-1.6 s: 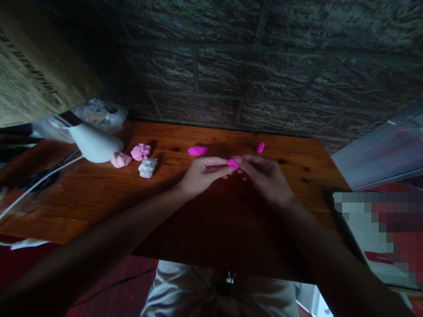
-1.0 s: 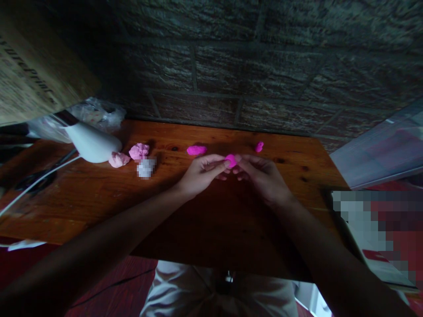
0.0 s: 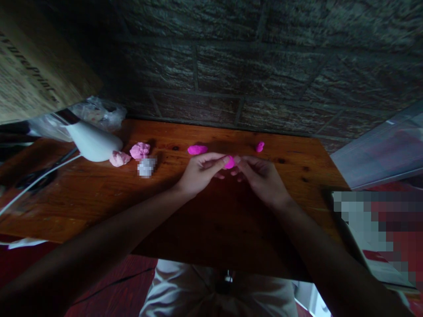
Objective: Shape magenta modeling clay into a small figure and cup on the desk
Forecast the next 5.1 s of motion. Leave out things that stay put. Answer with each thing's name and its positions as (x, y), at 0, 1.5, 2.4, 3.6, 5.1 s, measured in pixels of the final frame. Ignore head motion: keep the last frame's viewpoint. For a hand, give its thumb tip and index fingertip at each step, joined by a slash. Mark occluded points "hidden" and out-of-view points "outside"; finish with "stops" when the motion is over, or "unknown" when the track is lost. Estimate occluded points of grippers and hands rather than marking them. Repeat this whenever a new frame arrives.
left hand: (232, 160)/(231, 160) (236, 164)/(235, 165) (237, 167)/(236, 167) (234, 161)/(233, 165) (230, 163)/(230, 160)
right hand: (230, 160)/(226, 166) (233, 157)/(229, 165) (233, 159)/(229, 164) (234, 163)/(229, 154) (233, 162)/(231, 159)

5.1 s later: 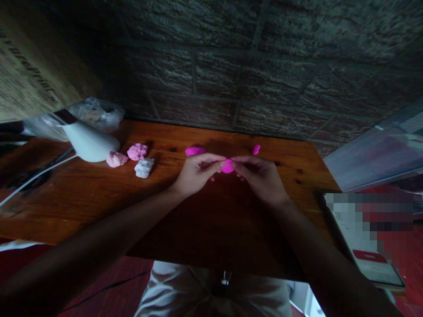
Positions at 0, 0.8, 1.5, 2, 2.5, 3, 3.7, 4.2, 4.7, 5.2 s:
magenta clay disc: (227, 166) (226, 167) (227, 166) (228, 162) (226, 160) (225, 162) (239, 164) stops
small magenta clay figure: (256, 150) (256, 150) (256, 150) (256, 150) (256, 150) (256, 150) (256, 150) (254, 148) (243, 160) (242, 158)
left hand: (227, 165)/(227, 162) (227, 163)/(225, 165) (230, 166)/(228, 171) (230, 167)/(228, 172) (229, 163)/(226, 169) (230, 166)/(229, 169) (231, 183)/(234, 176) (236, 189)/(238, 171) stops
right hand: (230, 164)/(227, 161) (226, 169)/(222, 167) (226, 170)/(226, 161) (226, 167)/(229, 157) (225, 166)/(226, 159) (223, 170)/(225, 159) (255, 154)/(261, 149) (250, 153)/(254, 143) (240, 166)/(239, 161) (237, 164)/(238, 159)

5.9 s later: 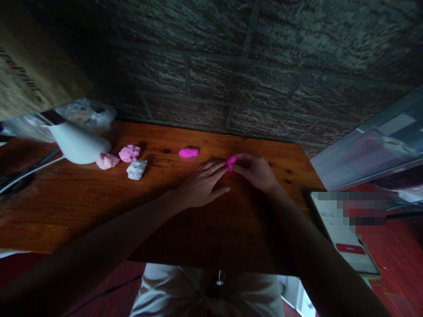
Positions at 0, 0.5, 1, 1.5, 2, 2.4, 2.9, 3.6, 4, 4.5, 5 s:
magenta clay disc: (230, 166) (230, 166) (231, 165) (233, 155) (228, 146) stops
small magenta clay figure: (231, 160) (232, 162) (233, 161) (238, 148) (230, 141) stops
oblong magenta clay lump: (189, 152) (189, 152) (189, 152) (189, 152) (191, 151) (213, 165) (215, 163) (214, 163) (214, 161) (214, 163) (216, 168)
left hand: (230, 189)/(231, 168) (230, 190)/(233, 167) (230, 188)/(233, 166) (222, 174)/(222, 167) (197, 151)/(196, 138) (219, 161)/(217, 164) (217, 172)/(221, 158) (216, 169)/(220, 157) (215, 168)/(220, 157) (216, 170)/(219, 161) (220, 175)/(226, 166)
right hand: (228, 166)/(229, 161) (229, 167)/(229, 163) (231, 170)/(231, 156) (234, 153)/(236, 142) (229, 147)/(233, 132) (215, 168)/(213, 158) (219, 167)/(215, 163) (222, 161)/(215, 161) (220, 167)/(217, 161) (221, 171)/(216, 161) (224, 175)/(218, 170)

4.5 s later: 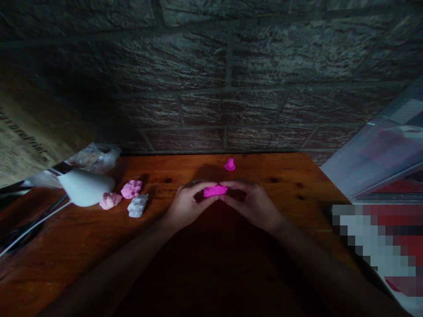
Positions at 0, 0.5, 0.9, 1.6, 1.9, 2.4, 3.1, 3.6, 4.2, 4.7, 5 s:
oblong magenta clay lump: (214, 190) (216, 196) (220, 187) (214, 195) (211, 194) (211, 197) (197, 182) hidden hidden hidden hidden
tiny magenta clay piece: hidden hidden hidden hidden hidden hidden (225, 186) (219, 194) (218, 194) (219, 191) (203, 178)
left hand: (218, 197)/(219, 186) (222, 202)/(226, 192) (219, 192)/(220, 179) (218, 192)/(223, 185) (220, 196)/(222, 194) (219, 200)/(224, 195) (199, 182)/(202, 179) (221, 200)/(225, 189) (220, 196)/(222, 186) (220, 195)/(221, 190) (206, 179)/(205, 176)
right hand: (222, 198)/(216, 188) (226, 201)/(219, 197) (225, 190)/(225, 186) (225, 192)/(221, 181) (218, 206)/(215, 198) (221, 197)/(219, 200) (224, 191)/(221, 189) (221, 194)/(217, 196) (218, 196)/(214, 195) stops

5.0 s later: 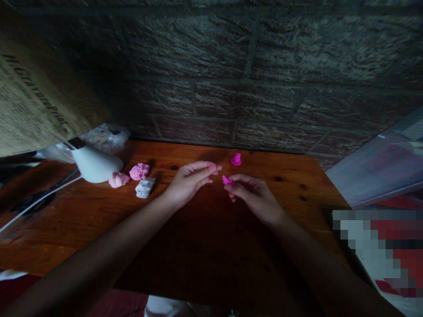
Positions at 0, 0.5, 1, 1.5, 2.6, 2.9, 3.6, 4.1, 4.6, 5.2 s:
tiny magenta clay piece: (212, 167) hidden hidden hidden hidden (223, 178) stops
left hand: (215, 168)/(214, 166) (200, 151)/(200, 153) (196, 152)/(191, 152) (203, 162)/(200, 156) (215, 170)/(214, 168) (224, 177)/(225, 176) (222, 180)/(225, 178) (221, 183)/(226, 180) stops
right hand: (223, 187)/(221, 185) (217, 186)/(215, 184) (199, 173)/(195, 178) (203, 176)/(198, 177) (218, 182)/(216, 179) (220, 181)/(216, 182) (225, 177)/(221, 182) (224, 181)/(220, 179) (226, 180)/(221, 175) (227, 182)/(222, 179)

